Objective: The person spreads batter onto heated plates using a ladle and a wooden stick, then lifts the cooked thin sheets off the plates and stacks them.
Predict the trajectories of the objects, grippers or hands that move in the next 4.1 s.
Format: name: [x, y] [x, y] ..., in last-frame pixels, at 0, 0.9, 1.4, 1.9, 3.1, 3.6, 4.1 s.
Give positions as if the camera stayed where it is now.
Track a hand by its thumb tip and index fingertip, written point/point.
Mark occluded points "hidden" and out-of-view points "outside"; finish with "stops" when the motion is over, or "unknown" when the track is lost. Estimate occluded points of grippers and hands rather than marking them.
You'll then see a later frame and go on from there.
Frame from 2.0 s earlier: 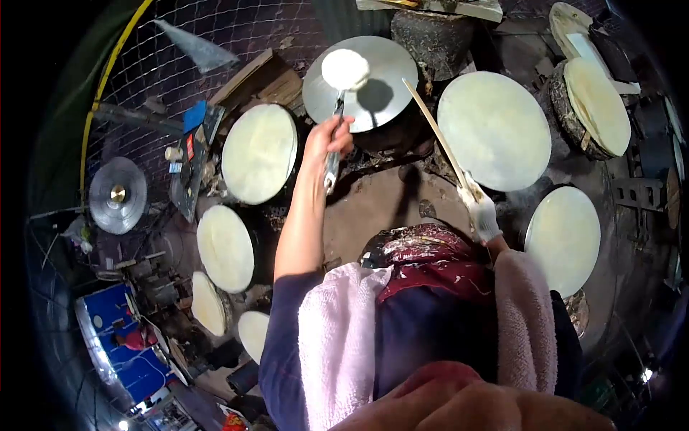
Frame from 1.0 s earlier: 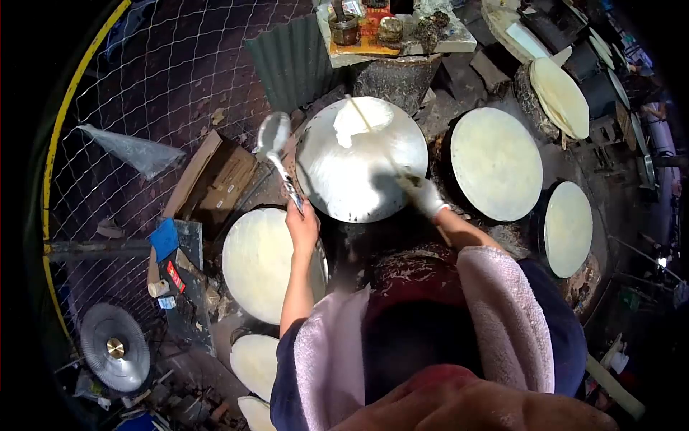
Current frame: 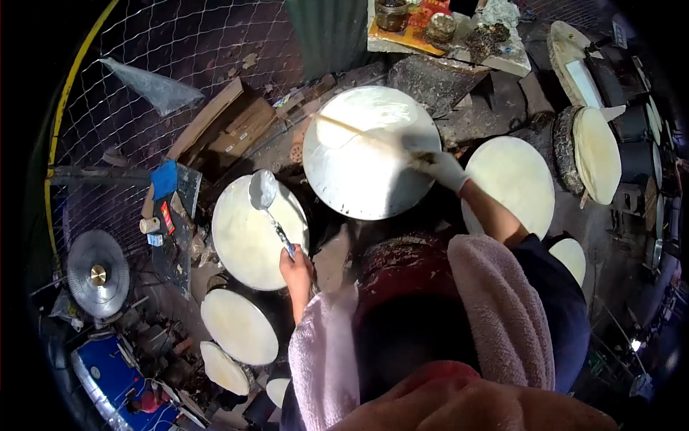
metal ladle: [280, 232] [290, 189] [329, 241] [246, 259] [300, 261] [305, 251] [322, 240]
long flat wooden stick: [382, 143] [403, 141] [393, 191] [324, 204] [415, 166] [410, 122] [427, 193]
left hand: [297, 245]/[299, 249] [302, 209]/[297, 212] [323, 266]/[320, 263] [263, 284]/[261, 279] [321, 283]/[320, 278] [328, 275]/[326, 270] [340, 264]/[340, 259]
right hand: [416, 162]/[417, 152] [418, 148]/[415, 143] [433, 200]/[425, 190] [327, 222]/[330, 222] [428, 197]/[432, 201] [423, 140]/[432, 130] [434, 207]/[434, 196]

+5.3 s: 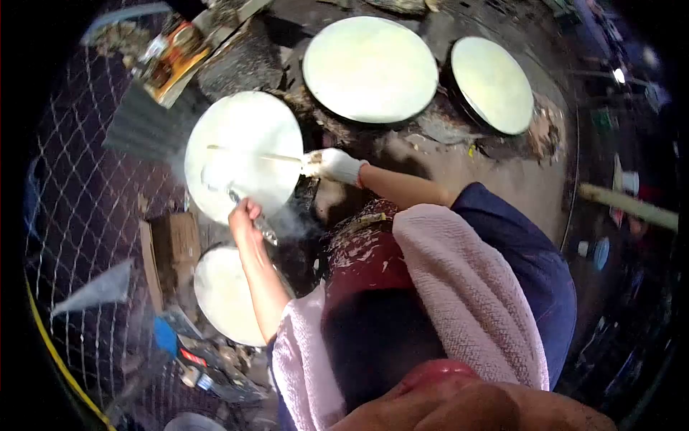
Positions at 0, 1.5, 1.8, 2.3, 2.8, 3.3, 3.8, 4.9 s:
metal ladle: [237, 198] [354, 378] [408, 408] [435, 413] [457, 411] [464, 405] [471, 403] [483, 388]
long flat wooden stick: [274, 157] [314, 181] [326, 337] [310, 386] [281, 407] [279, 410] [260, 414] outside
thin round cooked sheet: [313, 380] [313, 380] [313, 380] [313, 380] [313, 380] [313, 380] [307, 392] outside
left hand: [246, 196]/[247, 202] [363, 377]/[363, 369] [415, 405]/[416, 399] [444, 410]/[436, 408] [467, 407]/[456, 410] [474, 401]/[464, 404] [478, 396]/[471, 398] [488, 383]/[482, 385]
right hand: [306, 171]/[305, 168] [358, 180]/[346, 169] [361, 316]/[339, 308] [297, 375]/[293, 375] [284, 396]/[277, 395] [274, 402]/[271, 404] [260, 405]/[257, 412] outside

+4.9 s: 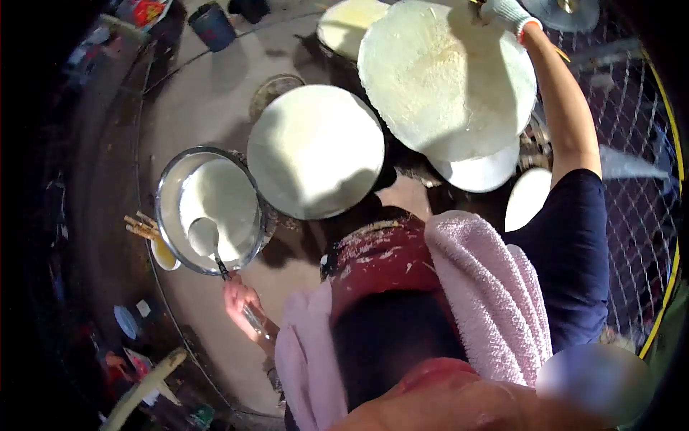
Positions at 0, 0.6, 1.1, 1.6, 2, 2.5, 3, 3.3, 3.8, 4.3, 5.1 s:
metal ladle: [222, 267] [224, 270] [221, 272] [221, 244] [229, 213] [253, 265] [151, 311] [144, 266] [259, 214] [467, 128] [372, 96]
long flat wooden stick: [506, 16] [367, 25] [353, 50] [311, 153] [300, 230] [290, 282] [266, 287] [313, 242] [413, 242] [503, 177] [494, 160]
thin round cooked sheet: [447, 81] [386, 4] [360, 41] stops
left hand: [226, 284]/[230, 274] [225, 288]/[232, 274] [222, 292]/[228, 277] [224, 258]/[225, 257] [229, 222]/[229, 226] [252, 268]/[257, 273] [156, 318]/[163, 318] [139, 258]/[145, 261] [253, 204]/[262, 216] [468, 131]/[473, 144] [374, 121]/[373, 125]
right hand: [483, 12]/[476, 4] [394, 21]/[385, 10] [372, 49]/[368, 41] [349, 190]/[355, 172] [317, 278]/[326, 259] [314, 311]/[318, 307] [308, 328]/[308, 317] [328, 300]/[336, 283] [407, 294]/[418, 280] [492, 224]/[500, 213] [483, 193]/[484, 187]

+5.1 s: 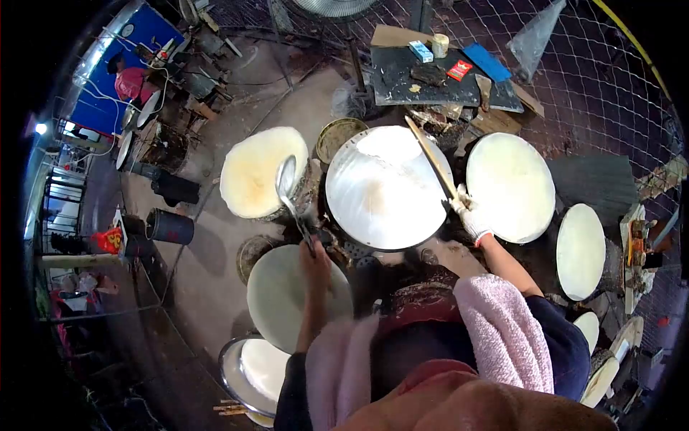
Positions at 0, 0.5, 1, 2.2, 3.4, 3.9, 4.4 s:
metal ladle: [300, 224] [304, 268] [332, 280] [349, 245] [312, 319] [354, 303] [364, 286]
long flat wooden stick: [436, 167] [411, 171] [396, 183] [394, 184] [374, 245] [422, 231] [432, 189]
left hand: [317, 241]/[320, 242] [326, 279]/[330, 278] [351, 286]/[353, 287] [357, 260]/[351, 262] [332, 333]/[331, 328] [375, 314]/[374, 309] [387, 301]/[384, 297]
right hand: [449, 202]/[447, 195] [435, 192]/[434, 188] [433, 193]/[425, 189] [435, 173]/[428, 176] [405, 264]/[411, 264] [450, 246]/[457, 242] [459, 210]/[466, 192]

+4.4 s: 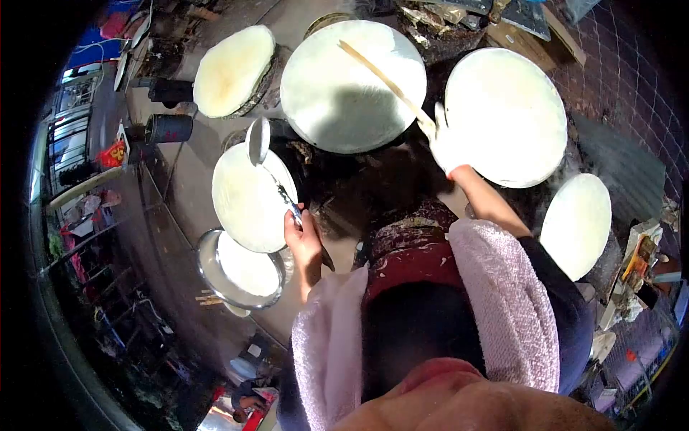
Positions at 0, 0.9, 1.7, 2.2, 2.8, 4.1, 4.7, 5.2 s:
metal ladle: [282, 192] [320, 140] [340, 126] [292, 109] [454, 236] [535, 347] [537, 353] [539, 357]
long flat wooden stick: [398, 94] [425, 98] [379, 141] [381, 125] [481, 289] [416, 355] [432, 369] [486, 356]
left hand: [304, 212]/[304, 207] [336, 153]/[338, 158] [349, 130]/[351, 133] [278, 116]/[285, 118] [432, 225]/[435, 243] [538, 339]/[529, 346] [540, 345]/[531, 353] [536, 350]/[530, 360]
right hand: [428, 123]/[443, 105] [434, 124]/[433, 116] [391, 170]/[390, 162] [387, 170]/[396, 164] [447, 309]/[458, 310] [393, 349]/[389, 351] [411, 366]/[409, 369] [457, 359]/[460, 358]

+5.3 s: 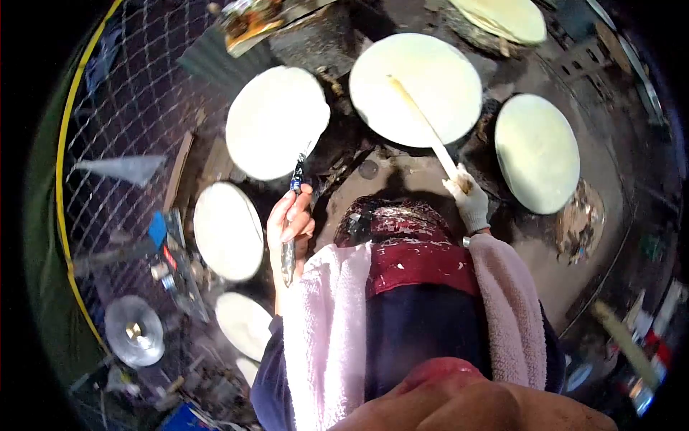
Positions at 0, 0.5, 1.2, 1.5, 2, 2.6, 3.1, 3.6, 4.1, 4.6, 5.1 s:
metal ladle: [298, 172] [253, 223] [217, 226] [218, 237] [224, 270] [309, 358] [387, 378] [403, 369] [413, 381] [418, 401] [420, 404]
long flat wooden stick: [433, 138] [385, 126] [363, 108] [354, 86] [298, 67] [260, 188] [292, 253] [296, 322] [291, 325] [275, 358] [288, 399]
thin round cooked sheet: [313, 363] [313, 363] [313, 363] [313, 363] [313, 363] [313, 363] [313, 363] [313, 363] [313, 363] [313, 363] [315, 382]
left hand: [291, 193]/[308, 189] [254, 241]/[265, 232] [220, 240]/[227, 233] [221, 252]/[227, 243] [233, 286]/[232, 273] [320, 362]/[313, 355] [384, 375]/[385, 375] [401, 365]/[404, 363] [413, 375]/[416, 375] [414, 392]/[419, 393] [414, 392]/[417, 393]
right hand: [453, 183]/[462, 169] [413, 162]/[423, 150] [392, 141]/[399, 119] [386, 110]/[392, 91] [335, 73]/[334, 61] [290, 166]/[279, 160] [325, 246]/[312, 234] [313, 306]/[296, 303] [304, 312]/[287, 311] [285, 347]/[274, 341] [295, 386]/[288, 388]

